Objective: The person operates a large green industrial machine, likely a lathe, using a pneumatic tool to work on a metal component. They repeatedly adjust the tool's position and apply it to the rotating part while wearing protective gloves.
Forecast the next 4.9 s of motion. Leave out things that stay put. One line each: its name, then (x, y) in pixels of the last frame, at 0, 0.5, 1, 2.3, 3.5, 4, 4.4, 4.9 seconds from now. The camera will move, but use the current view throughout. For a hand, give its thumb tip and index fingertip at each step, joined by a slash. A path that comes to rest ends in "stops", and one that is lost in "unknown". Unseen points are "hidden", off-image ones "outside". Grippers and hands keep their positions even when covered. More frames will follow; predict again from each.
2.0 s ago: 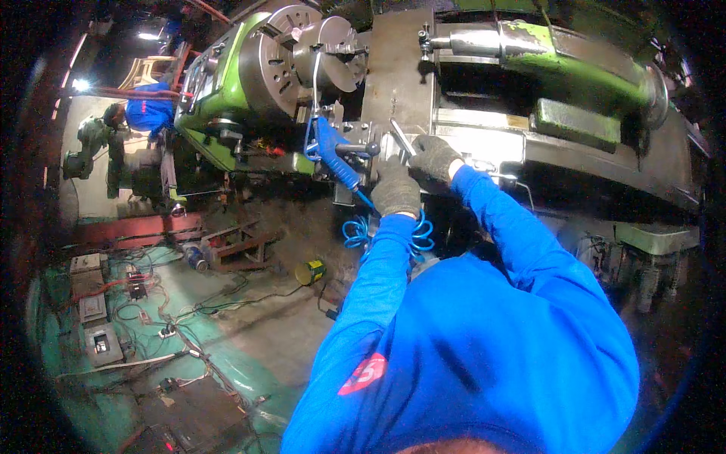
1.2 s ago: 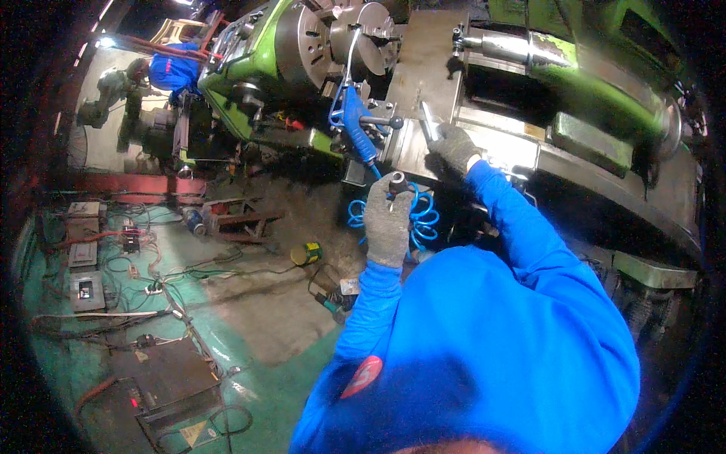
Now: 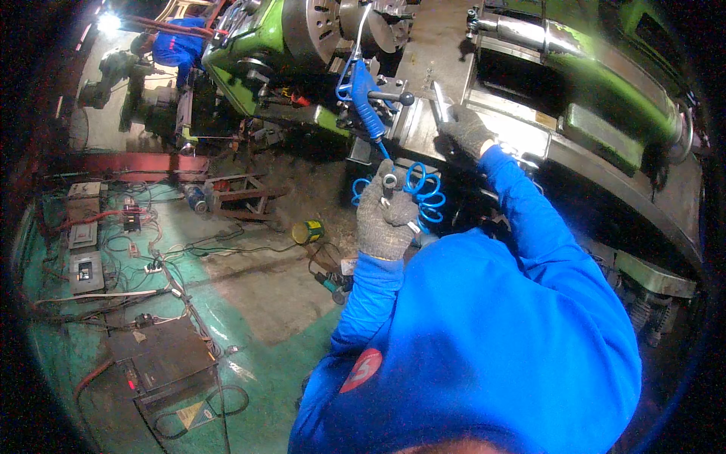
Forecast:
small steel tool with socket end: (389, 186) (400, 186) (403, 182) (311, 252) hidden hidden hidden hidden
long steel bar handle: (441, 104) (439, 105) (439, 106) (478, 62) hidden (459, 94) (468, 102) hidden
left hand: (378, 177)/(389, 169) (384, 180)/(390, 160) (429, 187)/(409, 162) (325, 254)/(299, 244) (289, 400)/(283, 404) (266, 324)/(257, 322) (434, 200)/(436, 183) (470, 143)/(466, 139)
right hand: (439, 127)/(447, 120) (438, 127)/(444, 122) (439, 127)/(446, 123) (475, 77)/(470, 89) (462, 98)/(461, 94) (451, 110)/(456, 115) (466, 116)/(461, 120) (513, 40)/(515, 41)

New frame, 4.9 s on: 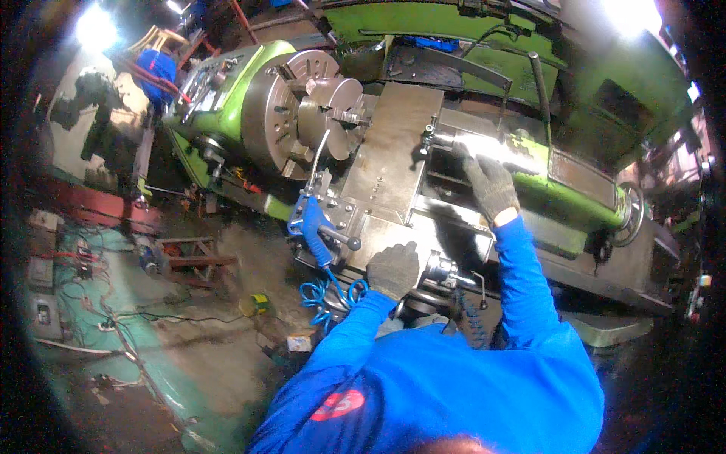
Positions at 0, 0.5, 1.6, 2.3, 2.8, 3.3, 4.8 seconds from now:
long steel bar handle: hidden hidden hidden hidden (483, 106) (513, 122) hidden
left hand: (414, 255)/(411, 250) (421, 259)/(418, 261) (425, 252)/(417, 264) (416, 255)/(413, 261) (417, 250)/(413, 253) (417, 251)/(415, 252) (398, 242)/(402, 223)
right hand: (468, 163)/(470, 159) (441, 123)/(448, 112) (434, 110)/(452, 107) (428, 116)/(449, 103) (431, 137)/(439, 125) (453, 116)/(450, 104) (485, 129)/(490, 122)

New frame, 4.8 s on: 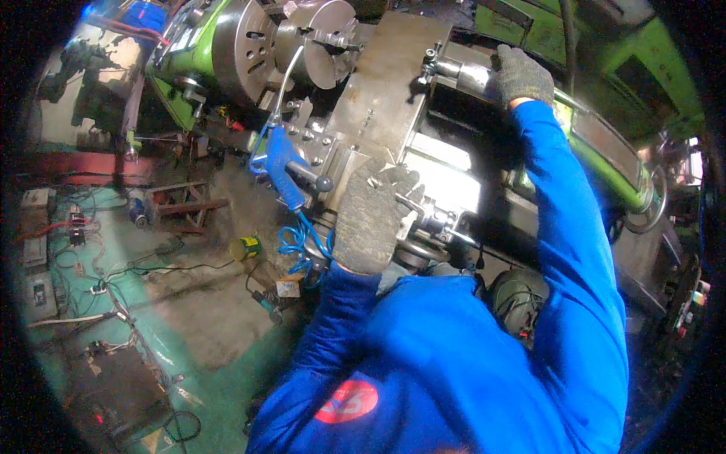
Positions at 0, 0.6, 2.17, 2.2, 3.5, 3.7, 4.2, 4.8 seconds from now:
small steel tool with socket end: (399, 197) (415, 218) (429, 230) (428, 230) (409, 214) (408, 210) (409, 209) (429, 226)
left hand: (380, 185)/(388, 162) (400, 212)/(391, 174) (427, 231)/(427, 216) (427, 232)/(426, 217) (410, 212)/(402, 198) (410, 200)/(399, 196) (398, 203)/(399, 194) (409, 234)/(413, 218)
right hand: (497, 63)/(502, 57) (495, 64)/(500, 54) (495, 63)/(501, 63) (495, 63)/(500, 64) (511, 65)/(520, 57) (511, 65)/(522, 56) (498, 60)/(516, 60) (500, 61)/(511, 58)

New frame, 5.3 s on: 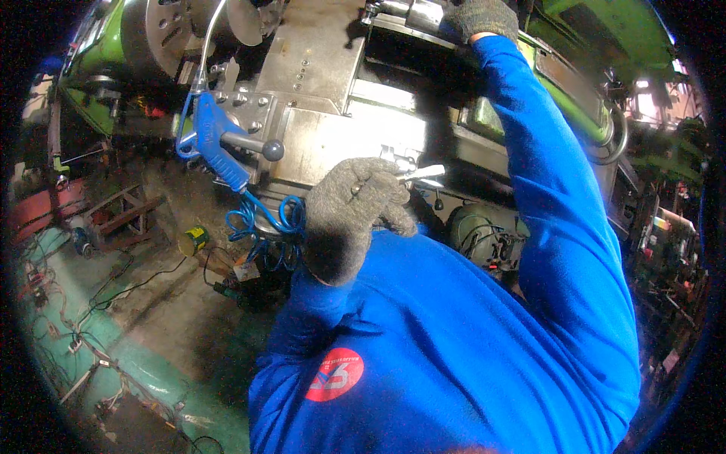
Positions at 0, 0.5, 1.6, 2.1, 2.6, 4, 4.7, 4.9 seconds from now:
left hand: (384, 181)/(391, 178) (389, 183)/(391, 175) (380, 177)/(388, 166) (376, 172)/(386, 166) (379, 171)/(386, 169) (402, 193)/(399, 183) (405, 190)/(402, 173) (411, 192)/(401, 175)

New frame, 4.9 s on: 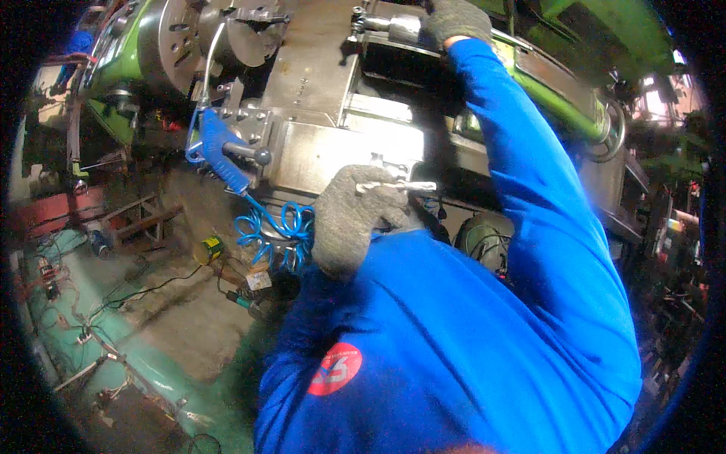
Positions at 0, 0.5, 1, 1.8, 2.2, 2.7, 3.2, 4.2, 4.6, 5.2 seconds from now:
small steel tool with socket end: (397, 186) (429, 213) (434, 227) (396, 178) (371, 158) (344, 147) (354, 150) (350, 139) (343, 136) (332, 132)
left hand: (391, 193)/(383, 178) (409, 205)/(405, 206) (426, 226)/(416, 211) (405, 191)/(397, 165) (371, 162)/(371, 148) (340, 138)/(347, 143) (348, 138)/(349, 145) (349, 137)/(347, 138) (345, 134)/(343, 133) (332, 133)/(336, 128)
right hand: (428, 8)/(439, 10) (432, 10)/(433, 12) (410, 14)/(428, 13) (433, 17)/(438, 8) (446, 19)/(458, 9) (454, 16)/(469, 8) outside (395, 11)/(392, 10) (383, 4)/(377, 13) (418, 21)/(426, 17)

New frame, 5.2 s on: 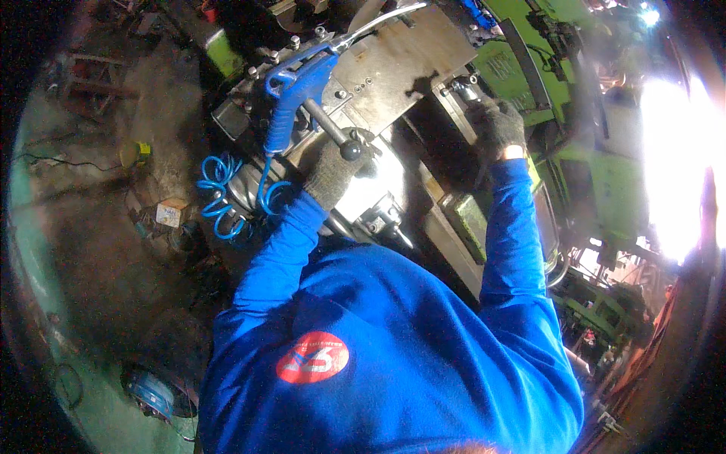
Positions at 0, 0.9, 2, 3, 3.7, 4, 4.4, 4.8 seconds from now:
long steel bar handle: hidden hidden (523, 92) (529, 105) (533, 172) (532, 197) (522, 189) (521, 189)
left hand: (370, 149)/(373, 146) (370, 148)/(371, 149) (355, 155)/(353, 157) (368, 147)/(370, 136) (374, 138)/(378, 134) (423, 108)/(419, 93) (451, 71)/(446, 63) (450, 73)/(438, 60)
right hand: (480, 104)/(485, 103) (469, 80)/(474, 75) (461, 69)/(474, 70) (474, 69)/(485, 67) (521, 145)/(526, 154) (525, 137)/(526, 147) (518, 139)/(513, 139) (508, 154)/(513, 145)

